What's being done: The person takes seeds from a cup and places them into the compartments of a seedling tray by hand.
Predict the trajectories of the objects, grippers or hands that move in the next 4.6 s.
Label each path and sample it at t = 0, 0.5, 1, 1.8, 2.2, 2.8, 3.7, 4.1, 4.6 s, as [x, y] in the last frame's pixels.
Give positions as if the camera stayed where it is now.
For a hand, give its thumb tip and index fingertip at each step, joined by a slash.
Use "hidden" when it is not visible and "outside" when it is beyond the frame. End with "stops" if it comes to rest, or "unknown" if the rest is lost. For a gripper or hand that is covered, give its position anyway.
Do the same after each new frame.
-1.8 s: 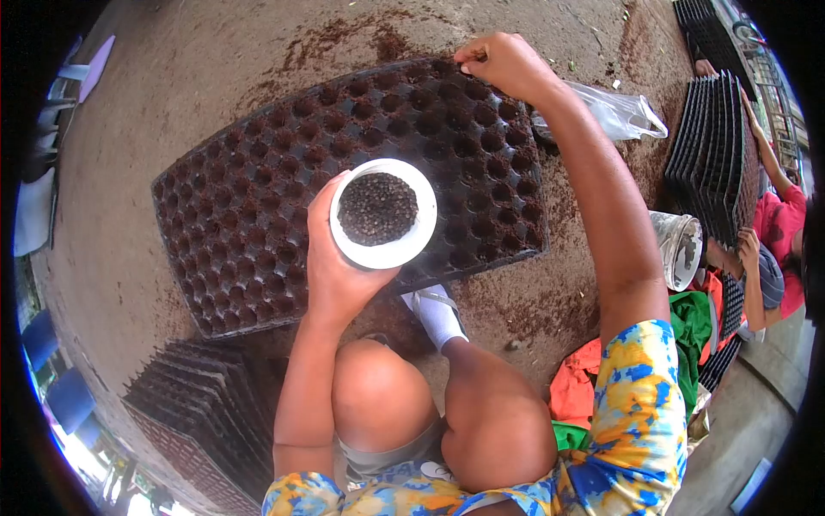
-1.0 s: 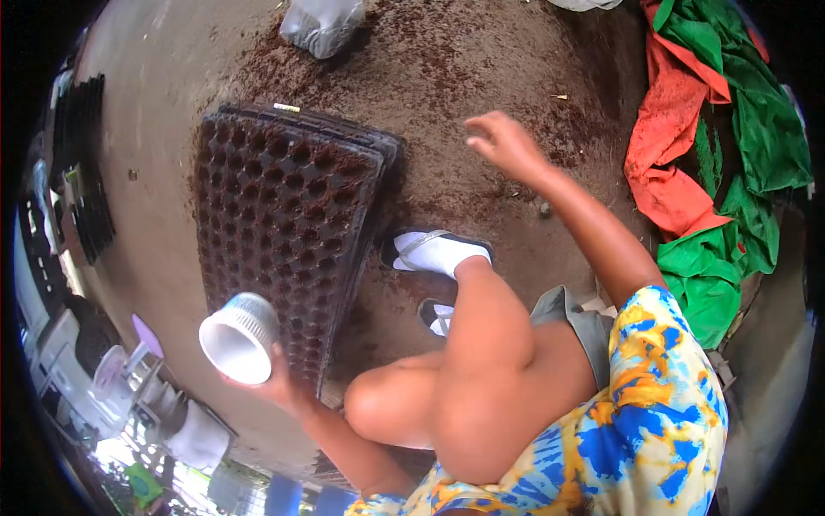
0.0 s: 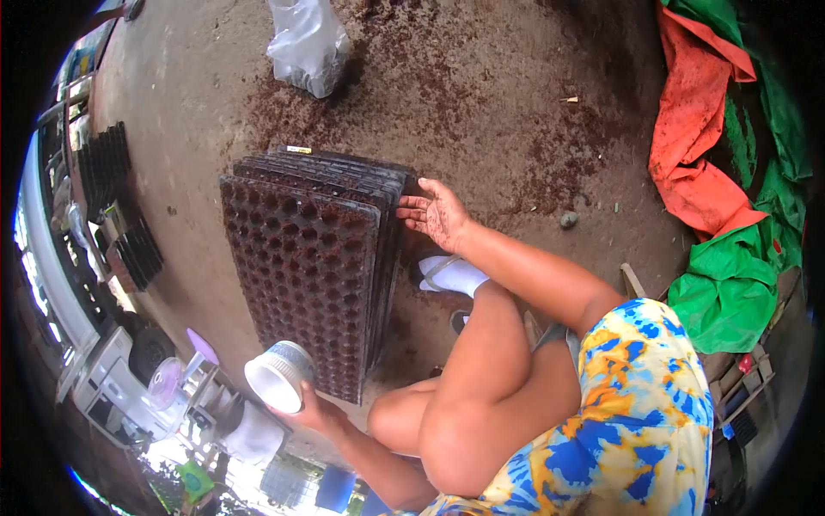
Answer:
white plastic cup of seeds: [280, 377] [256, 348] [285, 331] [276, 331] [274, 332] [276, 331] [277, 329] stops
left hand: [301, 379]/[266, 386] [278, 352]/[240, 352] [315, 336]/[258, 324] [305, 339]/[252, 332] [303, 339]/[253, 334] [304, 337]/[255, 334] [303, 334]/[255, 328] [315, 333]/[262, 321] [310, 334]/[258, 326]
right hand: [416, 186]/[409, 186] [439, 148]/[448, 129] [296, 352]/[285, 343] [219, 224]/[213, 216] [218, 204]/[216, 193] [219, 192]/[215, 187] [254, 304]/[252, 304] [299, 333]/[292, 332] [226, 292]/[224, 291]

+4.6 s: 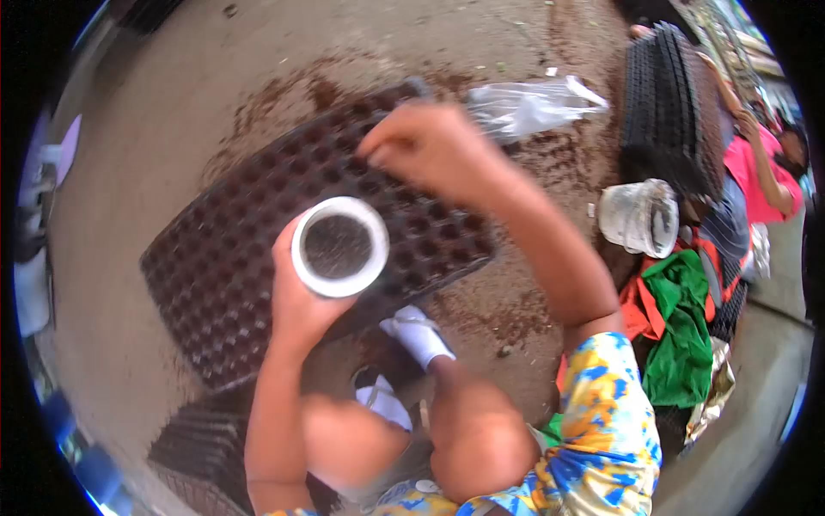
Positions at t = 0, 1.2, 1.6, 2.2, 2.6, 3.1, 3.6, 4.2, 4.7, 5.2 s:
white plastic cup of seeds: [340, 246] [333, 244] [365, 256] [348, 247] [349, 248] [367, 256] [361, 253] [354, 248] stops
left hand: [363, 286]/[303, 216] [358, 282]/[294, 215] [381, 299]/[333, 220] [368, 283]/[314, 215] [372, 283]/[317, 214] [389, 295]/[338, 218] unknown
right hand: [381, 153]/[370, 147] [404, 137]/[397, 125] [365, 277]/[354, 266] [407, 138]/[401, 130] [404, 119]/[399, 110] [370, 274]/[353, 263] [433, 129]/[427, 120] [434, 128]/[428, 119] [447, 147]/[438, 139] [451, 151]/[439, 139]

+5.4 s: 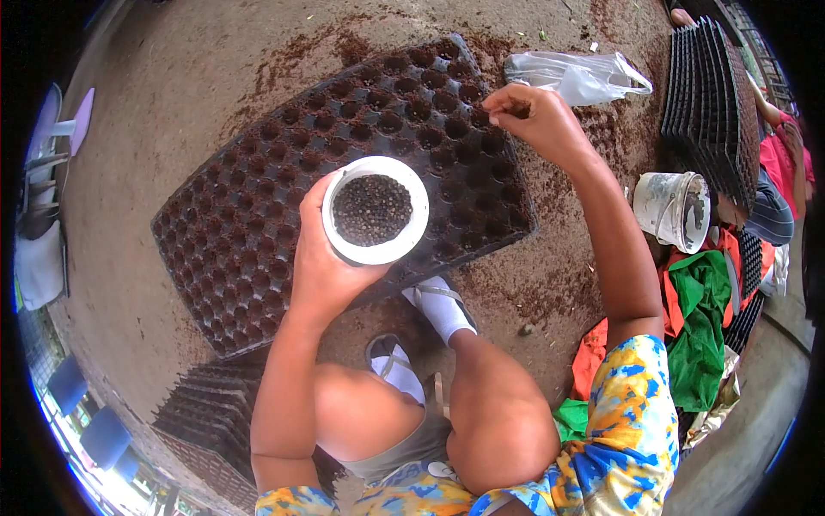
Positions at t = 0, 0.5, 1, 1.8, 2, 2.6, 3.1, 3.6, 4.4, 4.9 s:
white plastic cup of seeds: [375, 211] [374, 211] [286, 190] [263, 207] [261, 205] [470, 254] [387, 228] [395, 231] [406, 237] [402, 233]
right hand: [497, 119]/[486, 107] [537, 143]/[530, 128] [490, 271]/[485, 269] [517, 217]/[502, 198] [530, 217]/[535, 198] [453, 263]/[443, 245] [465, 136]/[462, 125] [461, 120]/[458, 103] [403, 257]/[392, 244] [396, 255]/[380, 240]

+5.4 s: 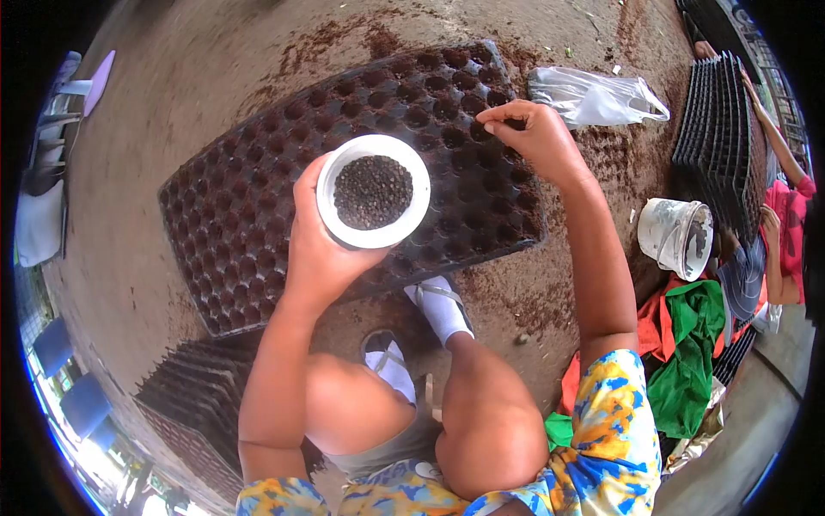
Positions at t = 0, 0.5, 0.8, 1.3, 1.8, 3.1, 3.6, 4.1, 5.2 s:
white plastic cup of seeds: [373, 192] [364, 186] [365, 186] [379, 183] [406, 197] [404, 197] [393, 194] [378, 188] [386, 192]
left hand: [395, 240]/[328, 154] [391, 233]/[319, 151] [392, 231]/[321, 151] [406, 226]/[339, 147] [426, 242]/[372, 151] [423, 238]/[367, 155] [412, 234]/[355, 154] [401, 236]/[334, 151] [408, 235]/[347, 152]
right hand: [488, 125]/[481, 114] [493, 155]/[490, 144] [499, 154]/[495, 144] [514, 178]/[513, 165] [419, 208]/[411, 198] [482, 203]/[474, 186] [473, 177]/[466, 163] [509, 191]/[503, 177] [508, 203]/[500, 188]

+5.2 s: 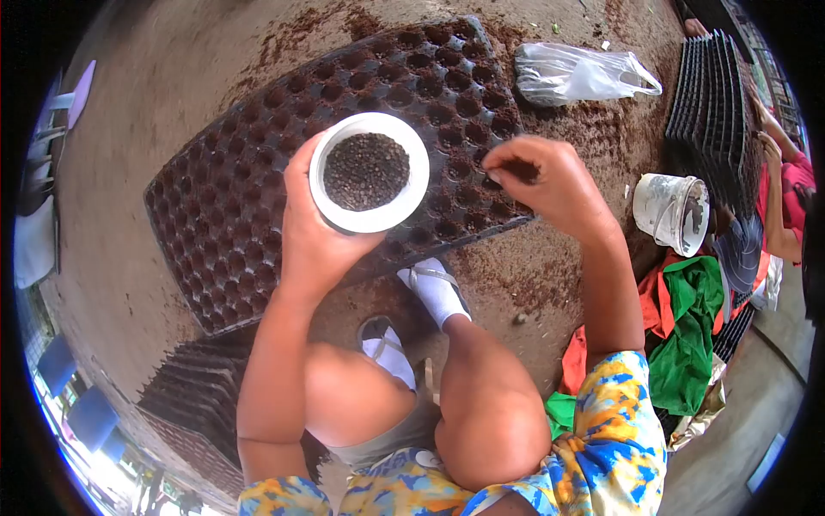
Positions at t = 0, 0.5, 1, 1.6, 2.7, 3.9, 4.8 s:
white plastic cup of seeds: [369, 173] [367, 171] [364, 171] [364, 170] [394, 185] [422, 192] [384, 178]
left hand: [394, 216]/[325, 134] [391, 215]/[321, 132] [391, 215]/[318, 134] [390, 213]/[318, 132] [410, 226]/[356, 140] [430, 237]/[390, 143] unknown
right hand: [498, 178]/[488, 164] [508, 192]/[501, 176] [529, 184]/[525, 170] [528, 186]/[522, 170] [481, 207]/[469, 191] [415, 212]/[401, 197] [513, 217]/[506, 206]

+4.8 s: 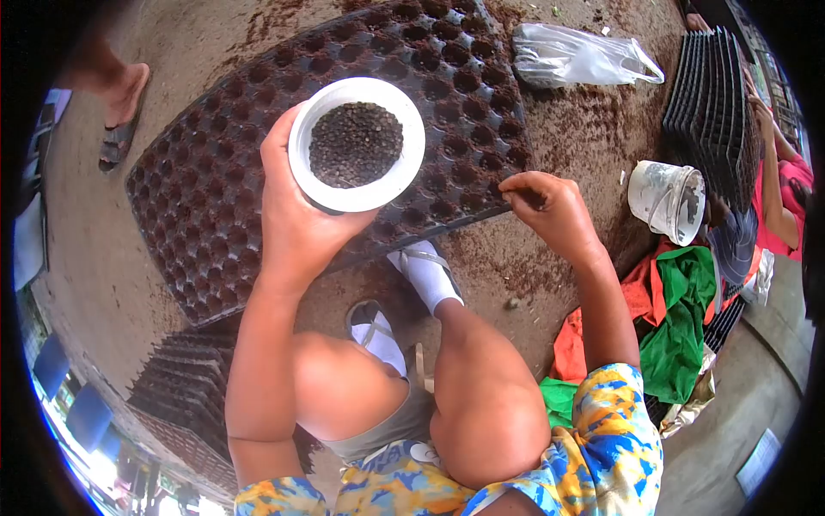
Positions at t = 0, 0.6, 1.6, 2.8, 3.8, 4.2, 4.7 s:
white plastic cup of seeds: [377, 153] [349, 144] [349, 145] [275, 167] [229, 160] stops
right hand: [512, 198]/[505, 186] [533, 196]/[528, 182] [532, 213]/[519, 187] [279, 186]/[269, 173] [341, 22]/[341, 11] stops

